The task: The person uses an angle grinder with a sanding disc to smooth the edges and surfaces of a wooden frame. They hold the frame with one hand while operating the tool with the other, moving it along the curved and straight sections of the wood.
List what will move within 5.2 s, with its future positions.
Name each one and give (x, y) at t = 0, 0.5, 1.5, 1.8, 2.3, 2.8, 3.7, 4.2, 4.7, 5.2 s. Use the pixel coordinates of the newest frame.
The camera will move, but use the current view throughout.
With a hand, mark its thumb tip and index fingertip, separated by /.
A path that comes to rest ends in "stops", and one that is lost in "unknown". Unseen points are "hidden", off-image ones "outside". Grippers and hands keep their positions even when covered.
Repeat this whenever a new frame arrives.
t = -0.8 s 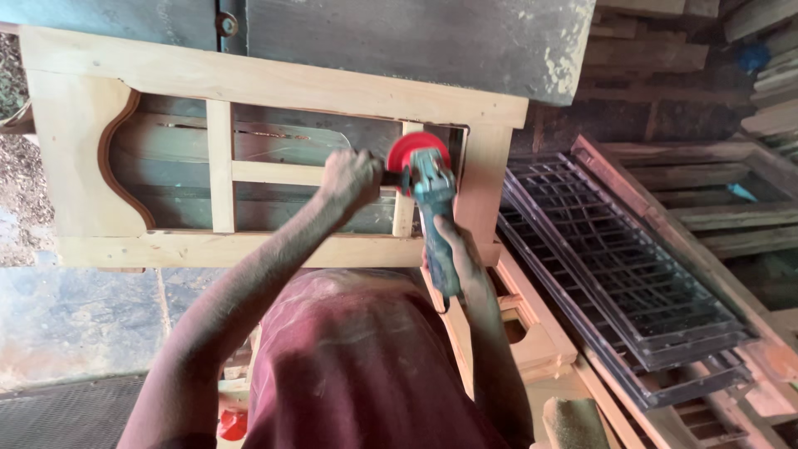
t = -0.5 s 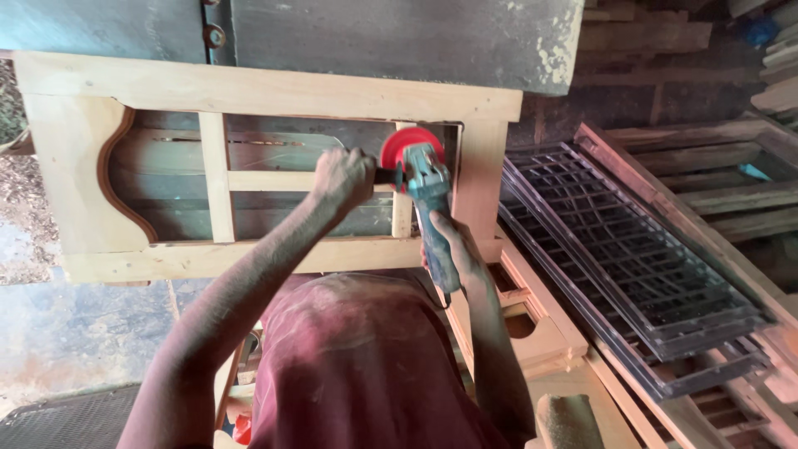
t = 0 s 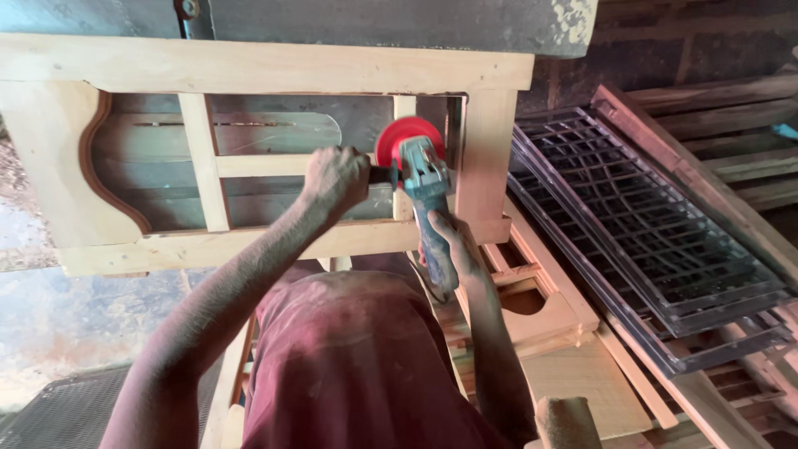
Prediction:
angle grinder with red disc: (426, 192) (427, 244) (418, 206) (418, 236) (426, 218) (422, 178) (417, 265) (397, 245) (402, 253) (411, 252)
left hand: (359, 172)/(354, 176) (366, 219)/(360, 222) (352, 182)/(347, 179) (359, 212)/(352, 211) (363, 197)/(355, 193) (357, 144)/(350, 144) (354, 249)/(353, 248) (336, 233)/(337, 234) (343, 242)/(344, 243) (352, 238)/(349, 239)
right hand: (434, 214)/(424, 228) (433, 264)/(422, 279) (425, 232)/(415, 244) (427, 260)/(417, 270) (436, 249)/(422, 255) (435, 205)/(426, 215) (426, 288)/(419, 293) (408, 271)/(399, 285) (412, 278)/(405, 293) (419, 277)/(413, 291)

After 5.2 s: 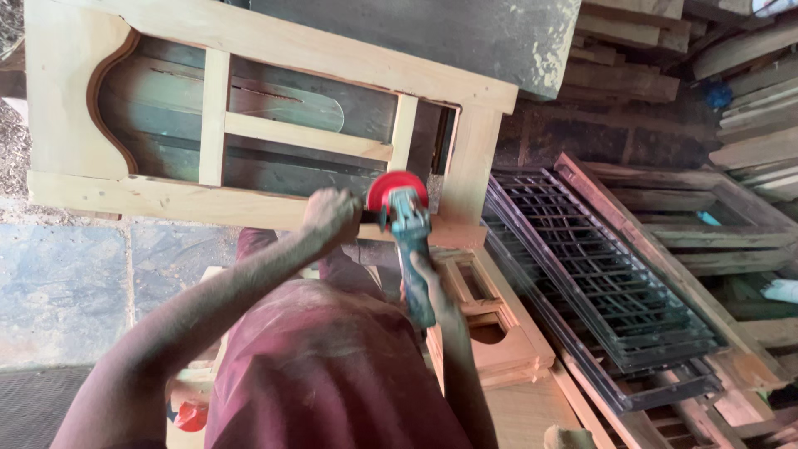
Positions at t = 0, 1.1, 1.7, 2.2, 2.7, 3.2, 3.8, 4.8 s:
angle grinder with red disc: (410, 233) (420, 266) (417, 269) (407, 268) (395, 268) (391, 270) (394, 268) (341, 266)
left hand: (355, 214)/(350, 215) (361, 251)/(358, 251) (360, 252)/(354, 251) (357, 239)/(355, 237) (350, 233)/(347, 232) (347, 235)/(343, 233) (350, 235)/(346, 232) (282, 248)/(279, 244)
right hand: (417, 255)/(406, 273) (426, 288)/(417, 297) (422, 290)/(412, 294) (407, 293)/(400, 287) (391, 290)/(382, 290) (387, 293)/(377, 296) (389, 291)/(378, 297) (339, 288)/(335, 297)

